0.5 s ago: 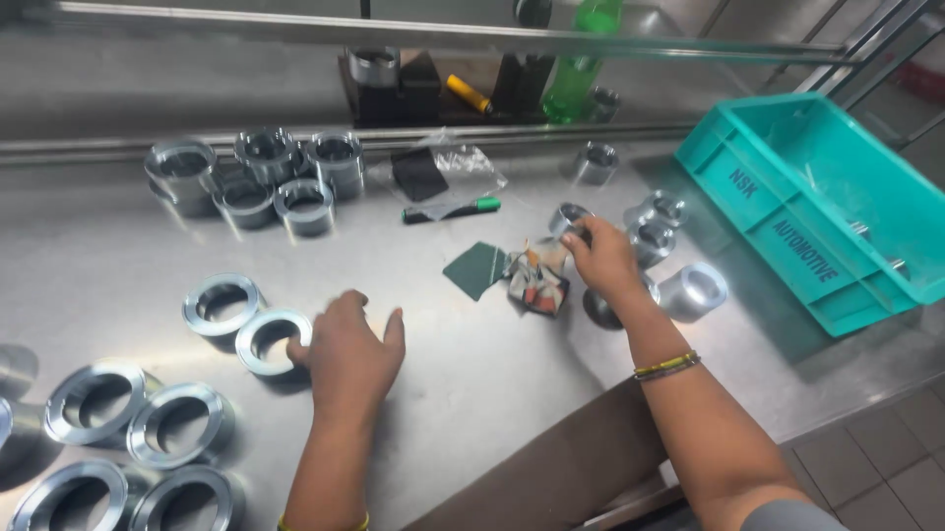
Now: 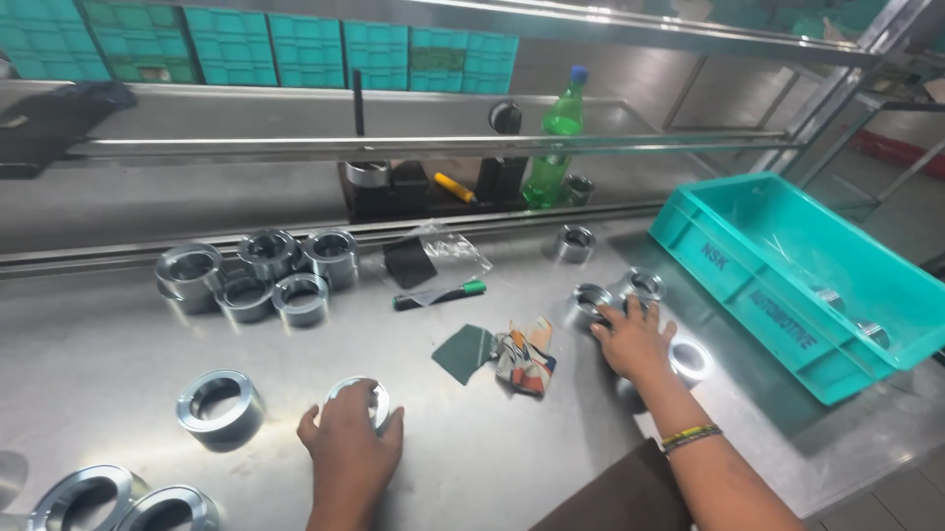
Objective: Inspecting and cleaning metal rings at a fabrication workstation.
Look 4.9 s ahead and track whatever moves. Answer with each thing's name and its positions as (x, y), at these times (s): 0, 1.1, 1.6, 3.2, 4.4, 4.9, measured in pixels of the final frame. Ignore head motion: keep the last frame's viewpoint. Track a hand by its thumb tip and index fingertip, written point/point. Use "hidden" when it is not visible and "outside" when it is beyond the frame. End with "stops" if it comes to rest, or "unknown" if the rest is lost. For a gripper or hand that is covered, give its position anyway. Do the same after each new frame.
shiny steel ring: (359, 400) (413, 389) (390, 390) (323, 293) stops
shiny steel ring: hidden hidden (441, 383) (428, 404) (452, 403) (453, 407)
left hand: (398, 416)/(371, 387) (427, 420)/(411, 385) (422, 398)/(402, 381) (325, 422)/(288, 427) outside (136, 428)/(183, 415)
right hand: (593, 330)/(600, 309) (412, 430)/(421, 356) (433, 399)/(428, 362) (414, 410)/(416, 389) (438, 412)/(434, 394) (439, 418)/(435, 398)

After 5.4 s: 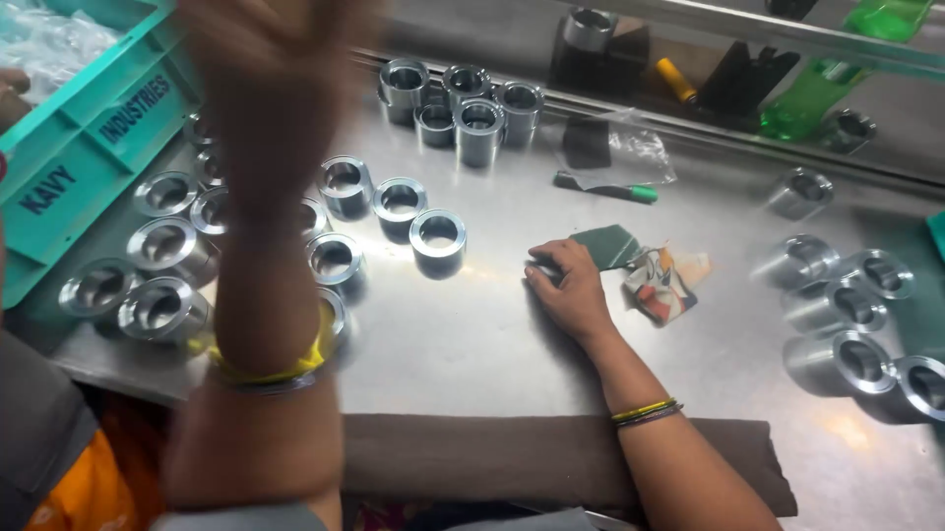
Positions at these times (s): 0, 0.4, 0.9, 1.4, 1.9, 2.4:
shiny steel ring: (437, 239) (444, 224) (548, 244) (558, 257) stops
left hand: (422, 49)/(406, 43) (485, 248)/(460, 237) (543, 276)/(548, 249) (544, 294)/(558, 260) (549, 294)/(554, 253) (553, 288)/(556, 247)
right hand: (530, 269)/(533, 252) (534, 267)/(538, 253) (589, 236)/(545, 247) (579, 247)/(555, 244) (566, 255)/(563, 226) (553, 256)/(557, 227)

